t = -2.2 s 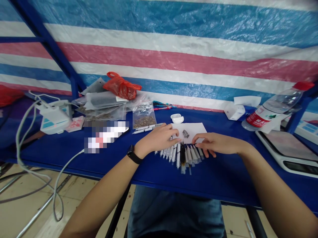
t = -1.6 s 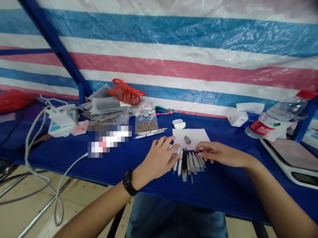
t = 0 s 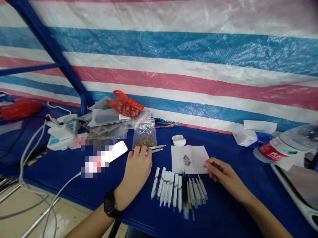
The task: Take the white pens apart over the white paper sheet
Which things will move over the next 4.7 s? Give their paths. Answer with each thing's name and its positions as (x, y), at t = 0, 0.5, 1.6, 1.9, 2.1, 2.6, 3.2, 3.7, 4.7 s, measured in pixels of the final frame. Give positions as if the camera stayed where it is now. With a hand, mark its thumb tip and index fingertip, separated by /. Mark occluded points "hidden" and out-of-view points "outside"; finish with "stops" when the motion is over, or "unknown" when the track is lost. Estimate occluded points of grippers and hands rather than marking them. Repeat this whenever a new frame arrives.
white pen: (152, 151) (166, 147) (182, 158) (180, 158) (182, 155) stops
left hand: (146, 156)/(150, 153) (160, 150)/(162, 152) (187, 162)/(181, 168) (185, 164)/(180, 170) (182, 159)/(178, 156) (182, 159)/(181, 157) (182, 159)/(181, 161) (182, 159)/(182, 159) (181, 158)/(182, 158)
right hand: (204, 162)/(204, 170) (231, 156)/(221, 165) (195, 150)/(199, 165) (193, 156)/(194, 168) (192, 156)/(189, 163) (187, 155)/(188, 154) (187, 157)/(193, 146) stops

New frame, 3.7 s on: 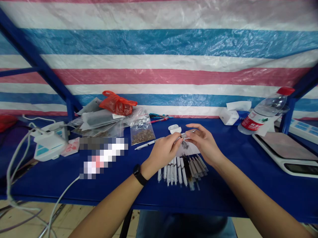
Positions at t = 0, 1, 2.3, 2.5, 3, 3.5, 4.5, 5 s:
white pen: (181, 136) (179, 136) (177, 133) (176, 132) (176, 135) (178, 138) (155, 166) (156, 168)
translucent grey pen grip: hidden hidden (201, 134) (196, 144) (195, 139) (190, 139) (190, 148) (189, 152)
thin pen ink refill: hidden hidden (185, 130) (183, 127) (184, 130) (182, 135) (186, 167) hidden
left hand: (180, 139)/(180, 141) (180, 139)/(180, 141) (176, 136)/(177, 137) (174, 134)/(175, 136) (176, 137)/(177, 138) (180, 140)/(181, 141) (161, 154)/(159, 154) (164, 153)/(161, 154)
right hand: (186, 133)/(187, 127) (185, 133)/(186, 127) (195, 129)/(197, 131) (191, 144)/(192, 146) (189, 132)/(189, 134) (185, 132)/(186, 134) (183, 155)/(186, 159) (184, 162)/(186, 160)

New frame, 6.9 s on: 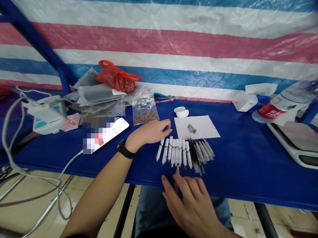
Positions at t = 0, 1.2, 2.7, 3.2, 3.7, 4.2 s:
left hand: (171, 131)/(166, 134) (171, 131)/(167, 134) (197, 130)/(195, 131) (195, 128)/(191, 131) (190, 126)/(189, 127) (190, 126)/(189, 128)
right hand: (170, 187)/(165, 176) (206, 162)/(196, 152) (207, 115)/(208, 133) (206, 114)/(206, 121) (202, 117)/(203, 109) (201, 117)/(203, 110)

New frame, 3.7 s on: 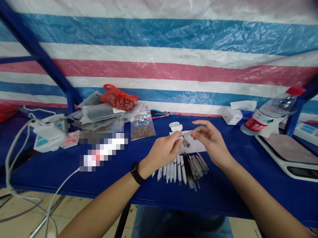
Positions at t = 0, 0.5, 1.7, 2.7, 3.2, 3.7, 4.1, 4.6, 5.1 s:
white pen: (183, 136) (183, 136) (178, 135) (177, 134) (176, 133) (177, 137) (177, 136) (172, 138) (162, 139)
translucent grey pen grip: (196, 132) (195, 133) (201, 126) (202, 138) (199, 139) (192, 139) (192, 137) (209, 127) (190, 145)
thin pen ink refill: hidden hidden (187, 131) (184, 130) (184, 129) (184, 134) (185, 132) (199, 127) (190, 164)
left hand: (182, 140)/(181, 142) (182, 141)/(181, 142) (180, 137)/(180, 139) (176, 136)/(177, 138) (175, 137)/(176, 137) (180, 140)/(180, 140) (180, 139)/(180, 139) (175, 136)/(175, 138) (165, 137)/(165, 139)
right hand: (191, 132)/(192, 125) (190, 133)/(192, 126) (199, 127)/(199, 117) (196, 133)/(197, 136) (194, 134)/(193, 137) (187, 132)/(186, 134) (190, 131)/(190, 133) (206, 120)/(212, 126) (186, 151)/(190, 155)

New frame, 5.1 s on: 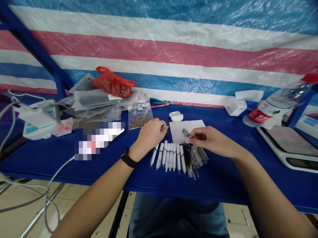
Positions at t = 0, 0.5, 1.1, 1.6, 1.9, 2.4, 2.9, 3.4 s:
white pen: (162, 128) (153, 148) (149, 156) stops
translucent grey pen grip: (191, 136) (192, 133) (193, 132) (194, 130) (197, 131) (210, 147) hidden hidden
left hand: (165, 127)/(165, 129) (157, 135)/(157, 136) (157, 135)/(153, 138) (163, 139)/(162, 143) (160, 140)/(163, 146) (158, 133)/(160, 139) stops
right hand: (187, 141)/(190, 146) (190, 136)/(189, 138) (189, 137)/(190, 134) (190, 136)/(189, 132) (191, 137)/(193, 132) (203, 147)/(207, 141) (195, 150)/(196, 145) (191, 154)/(207, 149)

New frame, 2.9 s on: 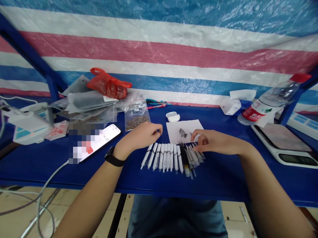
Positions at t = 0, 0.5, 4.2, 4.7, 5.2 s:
right hand: (192, 150)/(193, 145) (188, 154)/(203, 148) (193, 140)/(207, 139) (212, 140)/(219, 139) (204, 121)/(206, 121)

